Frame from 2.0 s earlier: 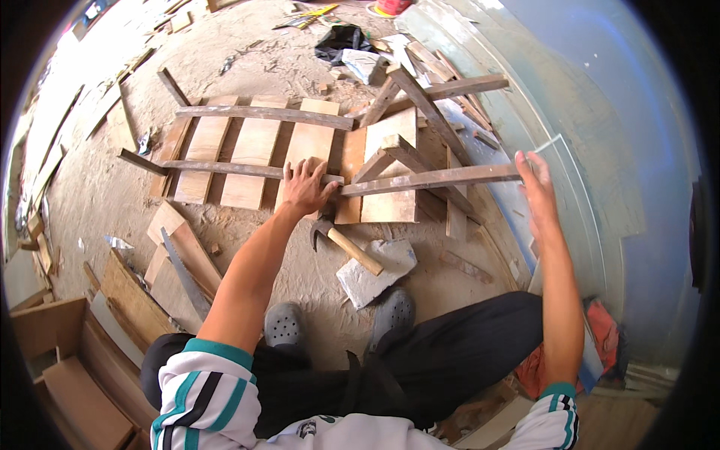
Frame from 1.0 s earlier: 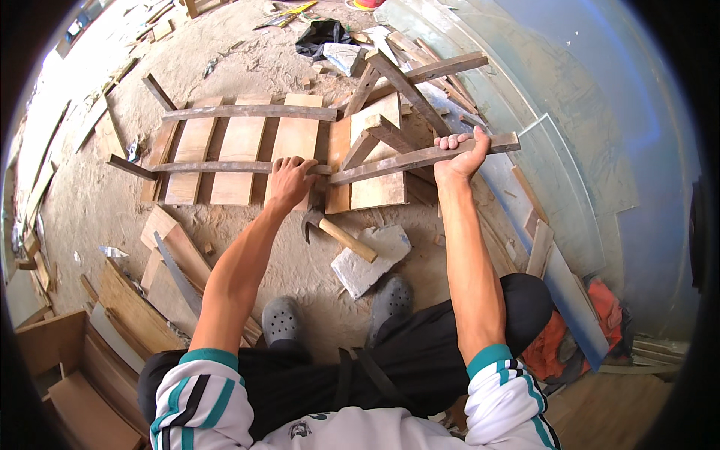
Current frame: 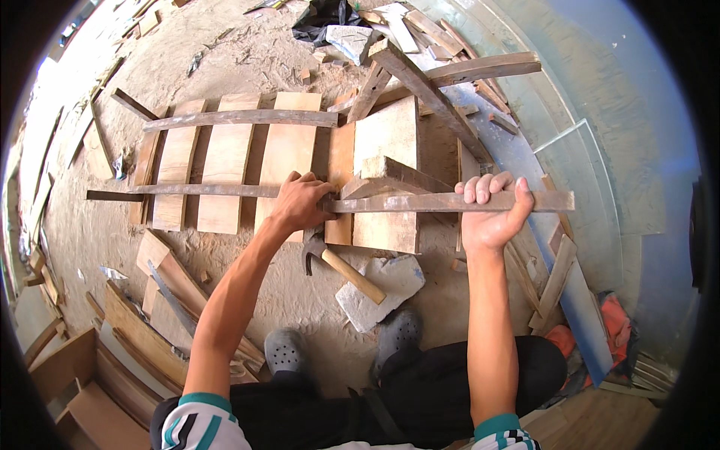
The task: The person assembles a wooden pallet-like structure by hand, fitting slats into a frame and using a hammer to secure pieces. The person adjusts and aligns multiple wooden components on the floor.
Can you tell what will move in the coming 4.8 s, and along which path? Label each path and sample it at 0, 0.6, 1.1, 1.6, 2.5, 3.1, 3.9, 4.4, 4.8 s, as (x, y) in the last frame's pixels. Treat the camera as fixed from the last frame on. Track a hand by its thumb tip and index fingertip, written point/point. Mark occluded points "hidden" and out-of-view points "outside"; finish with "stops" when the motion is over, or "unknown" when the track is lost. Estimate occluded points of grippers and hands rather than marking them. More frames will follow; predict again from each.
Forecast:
left hand: (333, 219)/(333, 192) (327, 216)/(317, 187) (327, 215)/(318, 186) (323, 217)/(320, 179) (328, 209)/(313, 179) (329, 209)/(311, 172) (328, 206)/(312, 173) (306, 195)/(309, 196) (321, 177)/(325, 186)
right hand: (526, 181)/(498, 191) (526, 186)/(497, 195) (524, 181)/(496, 189) (518, 171)/(489, 179) (517, 170)/(483, 168) (512, 171)/(482, 165) (401, 244)/(404, 250) (380, 264)/(383, 264) (403, 270)/(412, 283)

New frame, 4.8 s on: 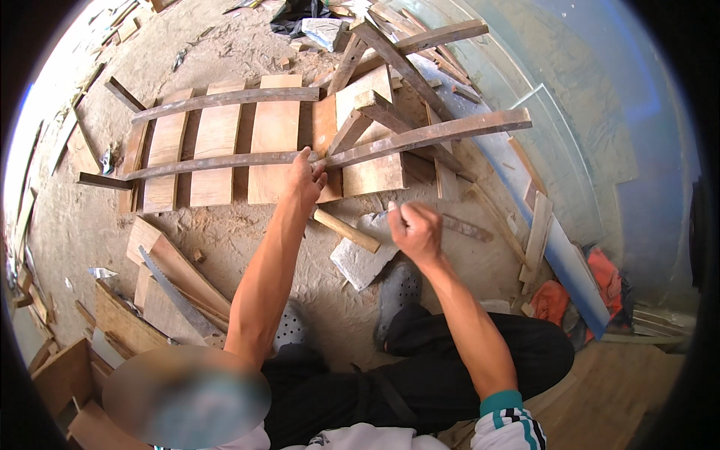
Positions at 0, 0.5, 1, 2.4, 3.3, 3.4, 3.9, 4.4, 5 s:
slatted wooden chair frame: (307, 127) (307, 127) (307, 127) (277, 84) (270, 86) (261, 86) (270, 88) (264, 90) (270, 89)
left hand: (307, 146)/(310, 158) (237, 111)/(218, 121) (225, 121)/(205, 135) (163, 104)/(154, 95) (168, 100)/(138, 103) (163, 102)/(135, 109) (171, 107)/(140, 104) (208, 111)/(187, 126) (339, 95)/(338, 105)
right hand: (395, 211)/(405, 223) (394, 89)/(418, 92) (373, 86)/(377, 94) (373, 107)/(379, 94) (345, 123)/(351, 106) (341, 118)/(347, 98) (349, 122)/(356, 104) (400, 140)/(397, 126) (419, 159)/(418, 152)

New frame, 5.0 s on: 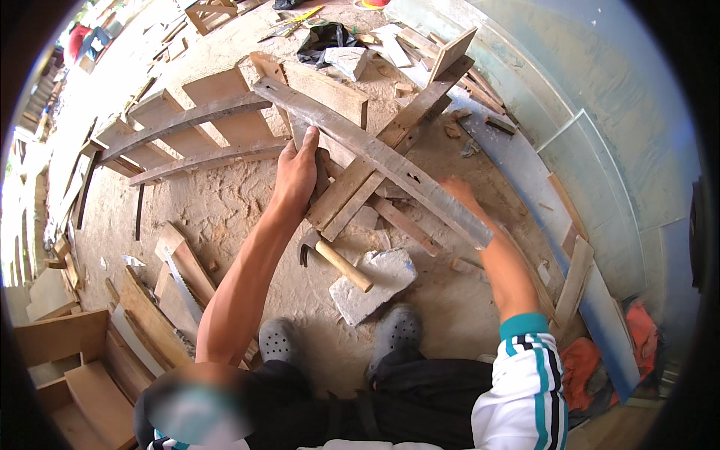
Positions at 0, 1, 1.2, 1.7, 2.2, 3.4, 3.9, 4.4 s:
slatted wooden chair frame: (277, 121) (275, 122) (273, 124) (273, 124) (279, 123) (276, 136) (274, 135) (256, 117)
left hand: (316, 129)/(324, 139) (331, 137)/(331, 145) (331, 147)/(319, 169) (279, 147)/(286, 155) (286, 147)/(297, 153) (286, 159)/(295, 158) (289, 159)/(297, 161) (265, 162)/(291, 161)
right hand: (441, 194)/(441, 186) (390, 213)/(401, 195) (390, 213)/(402, 193) (361, 256)/(381, 234) (342, 137)/(369, 111) (358, 136)/(380, 108) (356, 128)/(375, 102) (356, 123)/(375, 101)

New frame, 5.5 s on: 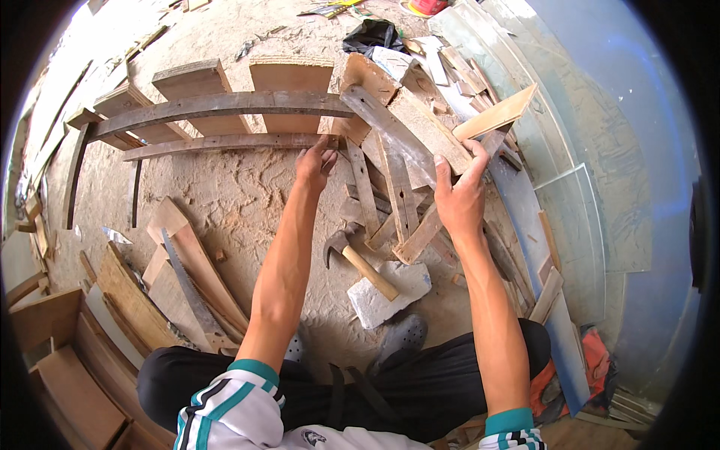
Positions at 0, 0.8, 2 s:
left hand: (325, 138)/(319, 144) (329, 136)/(325, 142) (230, 67)/(238, 86)
right hand: (445, 161)/(469, 141) (445, 159)/(470, 142) (464, 118)/(466, 131)

